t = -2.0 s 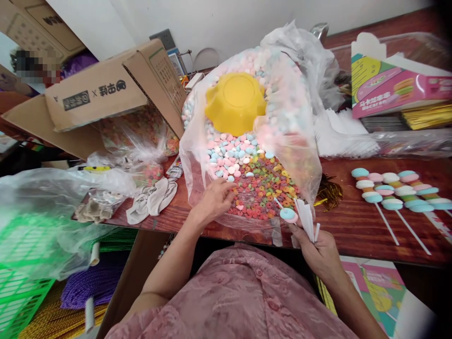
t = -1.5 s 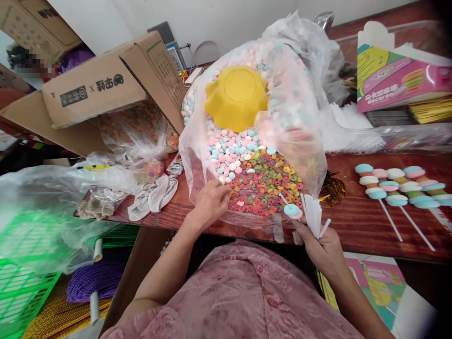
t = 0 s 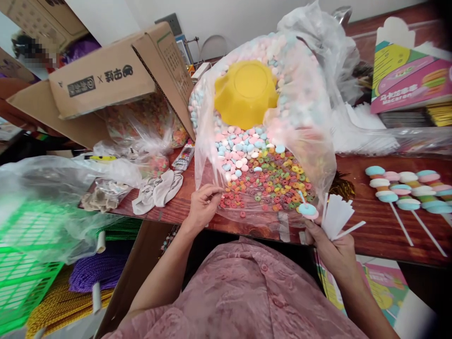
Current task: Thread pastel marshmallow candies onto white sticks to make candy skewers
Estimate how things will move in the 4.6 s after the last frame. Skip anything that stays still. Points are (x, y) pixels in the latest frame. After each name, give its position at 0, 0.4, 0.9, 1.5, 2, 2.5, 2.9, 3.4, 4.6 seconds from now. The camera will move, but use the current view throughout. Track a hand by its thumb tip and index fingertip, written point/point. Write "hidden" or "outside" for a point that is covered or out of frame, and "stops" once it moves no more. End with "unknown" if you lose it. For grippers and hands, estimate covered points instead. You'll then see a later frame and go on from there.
bundle of white sticks: (336, 219) (342, 220) (344, 221) (342, 221) (307, 227) (301, 223) (300, 223) (307, 224) (300, 215)
white stick with blue-pink marshmallow: (308, 211) (311, 212) (313, 214) (310, 213) (290, 217) (285, 215) (282, 215) (277, 221) (277, 209)
red ring candy: hidden hidden hidden hidden (264, 196) (262, 194) (261, 197) (257, 203) (259, 186)
left hand: (220, 193)/(225, 195) (256, 203)/(260, 202) (246, 201)/(250, 204) (259, 203)/(266, 202) (267, 199)/(263, 195) (263, 198)/(265, 195) (260, 201)/(267, 201) (258, 207)/(258, 203) (262, 190)/(260, 187)
right hand: (305, 223)/(308, 234) (307, 222)/(310, 233) (308, 223)/(311, 236) (306, 223)/(308, 234) (298, 229)/(290, 231) (292, 227)/(281, 223) (290, 229)/(280, 225) (279, 232)/(283, 253) (282, 220)/(278, 231)

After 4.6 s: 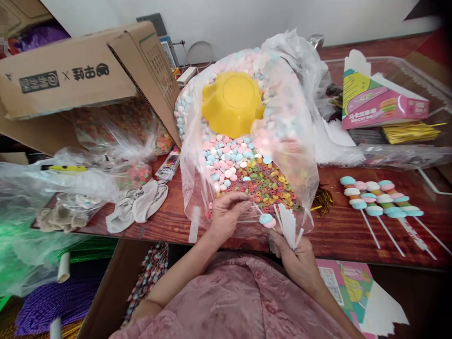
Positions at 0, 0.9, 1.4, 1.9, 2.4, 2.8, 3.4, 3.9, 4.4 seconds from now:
bundle of white sticks: (289, 227) (285, 233) (277, 233) (281, 227) (284, 220) (300, 223) (291, 228) (297, 226) (277, 211)
white stick with blue-pink marshmallow: (267, 221) (267, 227) (261, 229) (265, 225) (270, 221) (280, 222) (275, 225) (278, 224) (263, 210)
red ring candy: (251, 200) (246, 204) (244, 213) (242, 210) (267, 217) (278, 218) (273, 221) (276, 219) (260, 206)
left hand: (253, 204)/(251, 201) (247, 207)/(245, 203) (246, 217)/(242, 212) (245, 214)/(245, 210) (262, 221)/(270, 212) (226, 174)/(226, 179) (223, 183)/(227, 181) (214, 176)/(223, 175) (231, 178)/(235, 172)
right hand: (272, 232)/(268, 243) (273, 241)/(265, 239) (268, 241)/(272, 256) unknown

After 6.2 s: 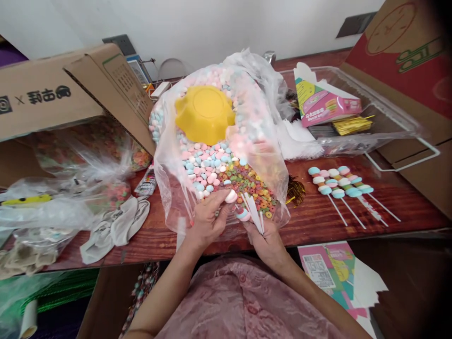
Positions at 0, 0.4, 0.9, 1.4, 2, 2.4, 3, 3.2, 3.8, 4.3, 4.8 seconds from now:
bundle of white sticks: (255, 214) (284, 206) (299, 207) (289, 241) (273, 226) (279, 225) (287, 223) (284, 226) (283, 227) stops
white stick with blue-pink marshmallow: (243, 215) (263, 206) (278, 208) (273, 229) (261, 219) (266, 219) (274, 217) (273, 219) (272, 220) stops
red ring candy: (240, 210) (260, 200) (265, 215) (270, 228) (257, 217) (263, 215) (270, 214) (269, 216) (268, 217) stops
white-pink marshmallow: (231, 197) (250, 185) (273, 198) (264, 226) (251, 212) (257, 211) (265, 209) (263, 212) (262, 214) stops
left hand: (232, 205)/(235, 191) (249, 192)/(254, 184) (272, 212)/(278, 199) (231, 202)/(230, 207) (236, 201)/(235, 202) (211, 205)/(216, 194) (235, 198)/(239, 196) (233, 198)/(236, 199) (237, 198)/(239, 196) (245, 201)/(248, 199) (244, 205)/(238, 198)
right hand: (244, 221)/(236, 219) (262, 213)/(261, 222) (274, 213)/(280, 229) (271, 231)/(270, 237) (266, 230)/(257, 221) unknown

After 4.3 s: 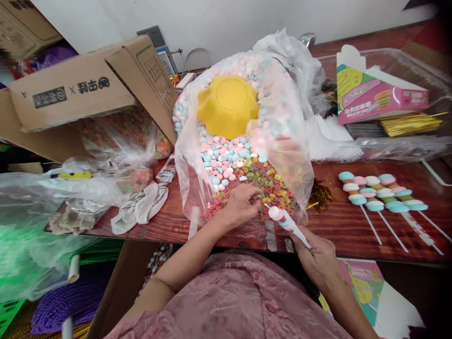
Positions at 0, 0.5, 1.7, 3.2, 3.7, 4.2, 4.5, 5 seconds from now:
bundle of white sticks: (298, 232) (296, 232) (305, 238) (323, 232) (323, 236) (318, 237) (314, 238) (279, 225)
white stick with blue-pink marshmallow: (285, 222) (283, 223) (277, 225) (291, 223) (291, 224) (289, 224) (287, 224) (267, 217)
red ring candy: (282, 218) (279, 219) (274, 220) hidden hidden hidden hidden (264, 214)
white-pink marshmallow: (275, 213) (273, 213) (270, 215) (287, 214) (287, 216) (284, 216) (282, 216) (260, 210)
yellow ring candy: (260, 197) (252, 198) (259, 211) (284, 207) (284, 210) (280, 211) (278, 211) (254, 205)
pink-blue marshmallow: hidden hidden hidden hidden hidden hidden (238, 164) (246, 192)
left hand: (259, 200)/(263, 198) (258, 204)/(253, 196) (267, 214)/(264, 211) (243, 179)/(243, 182) (241, 174)/(243, 179) (240, 177)/(243, 177) (242, 178)/(248, 174) (247, 201)/(243, 188)
right hand: (295, 235)/(284, 225) (292, 235)/(282, 227) (281, 238)/(275, 234) (288, 228)/(285, 237) (289, 228)/(285, 235) unknown

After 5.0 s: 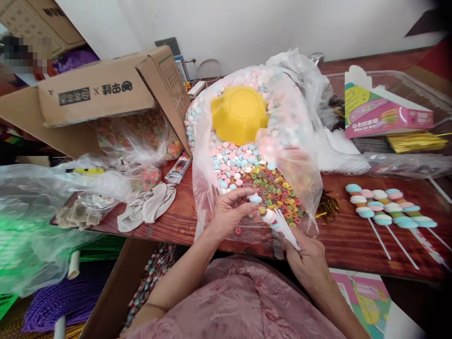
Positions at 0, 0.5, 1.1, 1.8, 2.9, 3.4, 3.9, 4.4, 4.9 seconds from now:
bundle of white sticks: (287, 233) (289, 235) (287, 232) (289, 234) hidden (385, 237) (381, 245) (378, 253) (368, 240)
white stick with blue-pink marshmallow: (275, 223) (276, 226) (274, 227) (270, 226) hidden hidden hidden hidden (428, 215)
pink-blue marshmallow: (254, 198) (254, 197) (251, 196) (259, 202) hidden (397, 191) stops
single white stick: hidden hidden hidden hidden hidden hidden hidden (344, 221) (327, 216)
left hand: (260, 205)/(255, 193) (258, 200)/(258, 192) (257, 201)/(254, 189) (260, 205)/(264, 197) (241, 200)/(245, 203) (231, 184)/(232, 187) (237, 198)/(239, 201) (224, 170)/(224, 175) (248, 191)/(251, 179)
right hand: (286, 240)/(272, 233) (283, 239)/(273, 237) (275, 238)/(271, 247) (268, 234)/(266, 248) unknown

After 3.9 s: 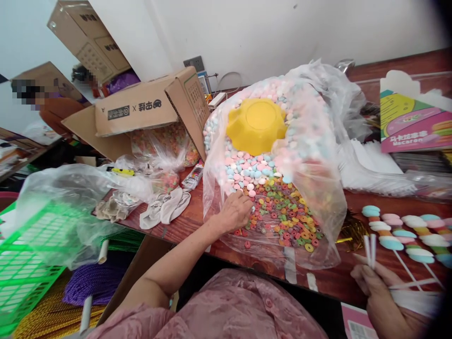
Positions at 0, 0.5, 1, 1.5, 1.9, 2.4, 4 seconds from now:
bundle of white sticks: (428, 291) (424, 300) (407, 281) (319, 268) (312, 259) (312, 262) hidden
blue-pink marshmallow: hidden hidden (257, 200) (262, 218) (265, 219) (270, 222) hidden
single white stick: hidden (375, 252) (352, 243) (281, 245) (286, 245) (283, 246) hidden
left hand: (248, 209)/(250, 212) (237, 180)/(237, 185) (258, 204)/(262, 192) (265, 228)/(260, 212) (268, 225)/(270, 216) (271, 227)/(274, 217) (251, 203)/(249, 209)

